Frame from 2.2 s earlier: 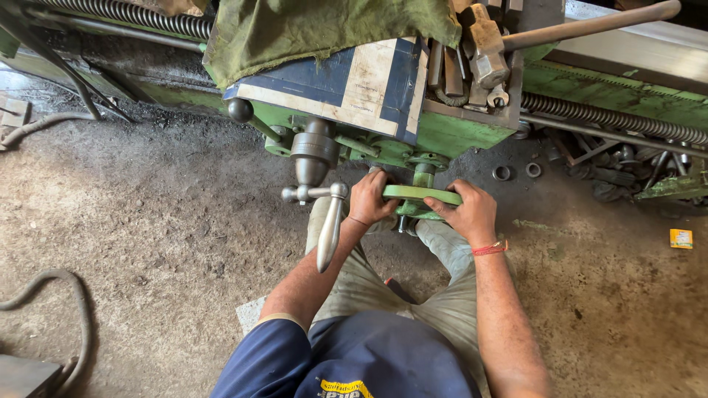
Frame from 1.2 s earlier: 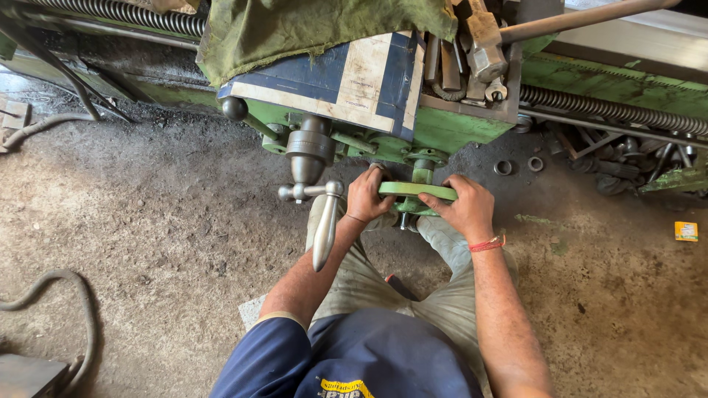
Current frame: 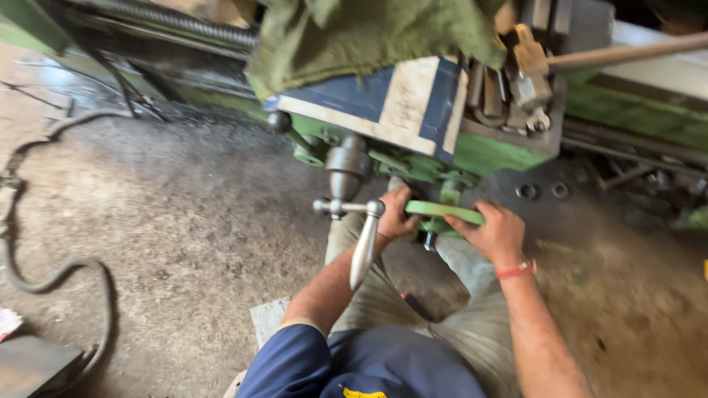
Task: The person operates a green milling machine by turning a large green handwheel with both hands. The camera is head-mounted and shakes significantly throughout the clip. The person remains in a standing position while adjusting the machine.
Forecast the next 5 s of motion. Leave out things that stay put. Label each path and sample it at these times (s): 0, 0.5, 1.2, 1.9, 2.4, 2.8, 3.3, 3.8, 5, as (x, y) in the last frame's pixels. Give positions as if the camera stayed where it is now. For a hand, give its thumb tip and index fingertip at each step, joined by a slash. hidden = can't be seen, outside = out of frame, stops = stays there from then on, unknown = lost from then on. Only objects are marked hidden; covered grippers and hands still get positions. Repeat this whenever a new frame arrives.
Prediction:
left hand: (419, 214)/(417, 196) (417, 215)/(410, 202) (419, 213)/(411, 201) (414, 216)/(405, 201) (415, 218)/(405, 197) (420, 214)/(401, 194) (418, 213)/(399, 202) (414, 213)/(397, 193) (404, 207)/(393, 188)
right hand: (445, 217)/(475, 213) (445, 222)/(472, 219) (452, 228)/(471, 220) (468, 231)/(484, 228) (469, 232)/(484, 223) (468, 223)/(487, 214) stops

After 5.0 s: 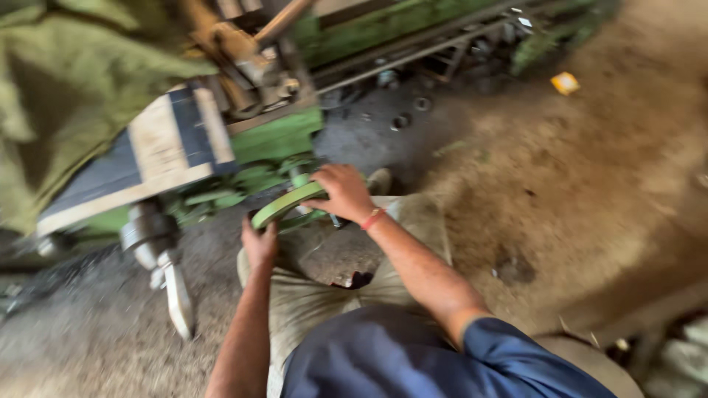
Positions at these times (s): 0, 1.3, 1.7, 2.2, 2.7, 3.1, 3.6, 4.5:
large green handwheel: (294, 208) (294, 205) (294, 205) (296, 206) (300, 207) (300, 207) (305, 202) (309, 201)
left hand: (274, 217)/(255, 208) (274, 216)/(258, 213) (273, 216)/(253, 212) (274, 216)/(257, 213) (274, 218)/(259, 214) (274, 218)/(261, 215) (284, 212)/(267, 193) (282, 209)/(268, 198)
right hand: (309, 201)/(314, 179) (313, 196)/(307, 183) (310, 195)/(304, 182) (310, 197)/(304, 182) (309, 199)/(303, 183) (307, 199)/(301, 184) (305, 202)/(298, 186) (315, 197)/(327, 178)

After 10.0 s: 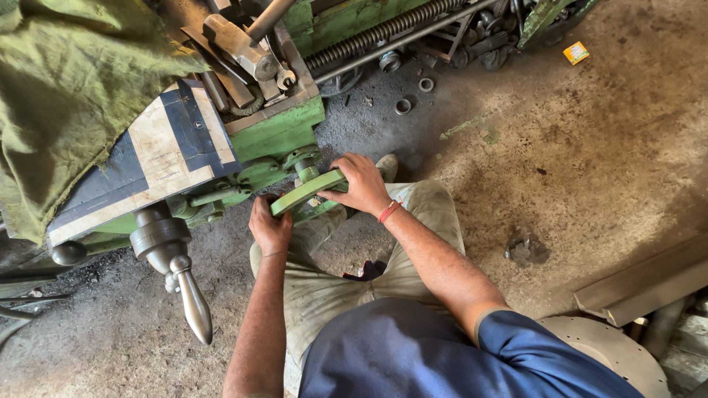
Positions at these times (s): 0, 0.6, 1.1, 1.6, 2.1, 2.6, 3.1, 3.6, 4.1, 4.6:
left hand: (284, 199)/(275, 200) (284, 201)/(275, 200) (285, 208)/(278, 202) (285, 213)/(273, 208) stops
right hand: (321, 194)/(334, 168) (320, 193)/(335, 168) (319, 196)/(332, 173) (315, 202)/(328, 178) (312, 204)/(325, 181) (310, 205)/(324, 181) (309, 206)/(322, 181) (308, 206)/(321, 182) stops

